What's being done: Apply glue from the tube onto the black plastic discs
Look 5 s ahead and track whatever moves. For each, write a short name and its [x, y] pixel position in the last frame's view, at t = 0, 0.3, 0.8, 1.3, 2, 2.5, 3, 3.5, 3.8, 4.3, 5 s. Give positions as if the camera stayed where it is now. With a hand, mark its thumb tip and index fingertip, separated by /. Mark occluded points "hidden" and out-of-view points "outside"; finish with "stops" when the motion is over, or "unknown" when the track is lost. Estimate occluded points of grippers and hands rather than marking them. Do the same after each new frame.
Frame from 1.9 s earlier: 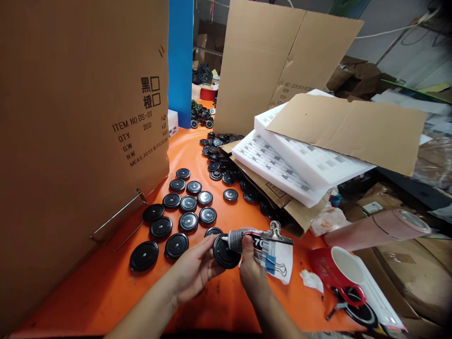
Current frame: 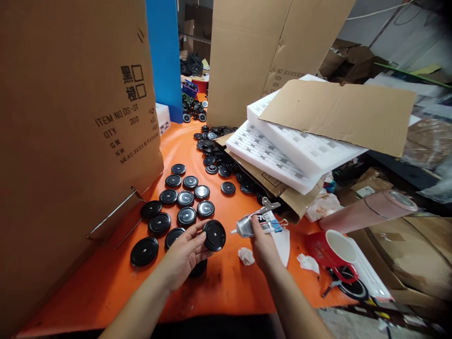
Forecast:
glue tube with binder clips: [256, 224] [269, 236] [272, 233] stops
black plastic disc: [214, 235] [193, 239] [189, 238] [187, 238] [195, 244] [196, 239] [205, 241] [209, 234] stops
thin grey ring: hidden hidden hidden hidden hidden hidden hidden [248, 187] [213, 235] stops
left hand: [208, 233]/[210, 222] [185, 238]/[189, 226] [179, 237]/[185, 224] [176, 238]/[182, 226] [187, 239]/[193, 234] [191, 236]/[195, 229] [197, 235]/[204, 230] [197, 225]/[210, 223] [204, 231]/[213, 224] [211, 238]/[214, 226] [219, 243]/[214, 228]
right hand: [253, 217]/[248, 220] [264, 227]/[264, 234] [274, 227]/[272, 226] [259, 221]/[255, 220] [249, 258]/[245, 250] [287, 192]/[281, 188] [287, 169]/[282, 168] [255, 181]/[256, 185] [218, 222]/[220, 230] [221, 228]/[219, 232] [253, 260]/[249, 252]

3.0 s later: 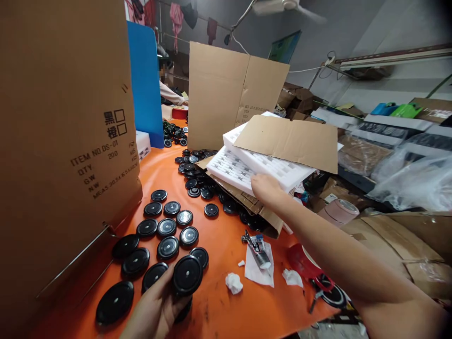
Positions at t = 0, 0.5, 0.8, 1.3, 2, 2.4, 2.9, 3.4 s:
black plastic disc: [187, 275] [191, 266] [195, 268] [191, 269] [193, 267] [190, 271] [192, 274] [194, 274]
thin grey ring: hidden [226, 210] [194, 266] [192, 268] [193, 266] [190, 270] [192, 273] [195, 273]
crumpled white tissue: [234, 282] [234, 282] [234, 282] [234, 282] [234, 282] [229, 282] [227, 285] [208, 276]
left hand: [178, 270]/[185, 262] [177, 258]/[191, 253] [186, 264]/[195, 254] [193, 270]/[196, 256] [202, 274]/[197, 258] [200, 275]/[193, 260] [201, 279]/[196, 262] [200, 282]/[196, 258]
right hand: [259, 189]/[255, 188] [232, 204]/[233, 207] [200, 251]/[202, 259] [203, 256]/[201, 261] [238, 286]/[234, 278] [236, 289]/[231, 285] [226, 290]/[225, 278] [216, 285]/[207, 275]

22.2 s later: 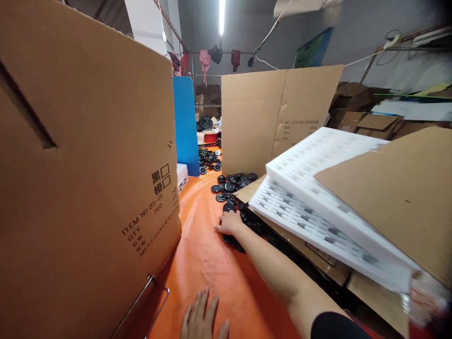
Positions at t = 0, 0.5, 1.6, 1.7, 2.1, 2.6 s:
black plastic disc: hidden [236, 336] [234, 326] stops
black plastic disc: hidden hidden [221, 234] [221, 239] [210, 266] [208, 267]
left hand: [221, 324]/[216, 297] [222, 323]/[209, 287] [216, 274]/[207, 258] [216, 274]/[207, 258] [212, 276]/[204, 258] [211, 275]/[206, 259]
right hand: [215, 227]/[220, 221] [235, 276]/[233, 262] [221, 218]/[224, 214] [218, 226]/[223, 223] [216, 274]/[217, 258] [262, 252]/[265, 241]

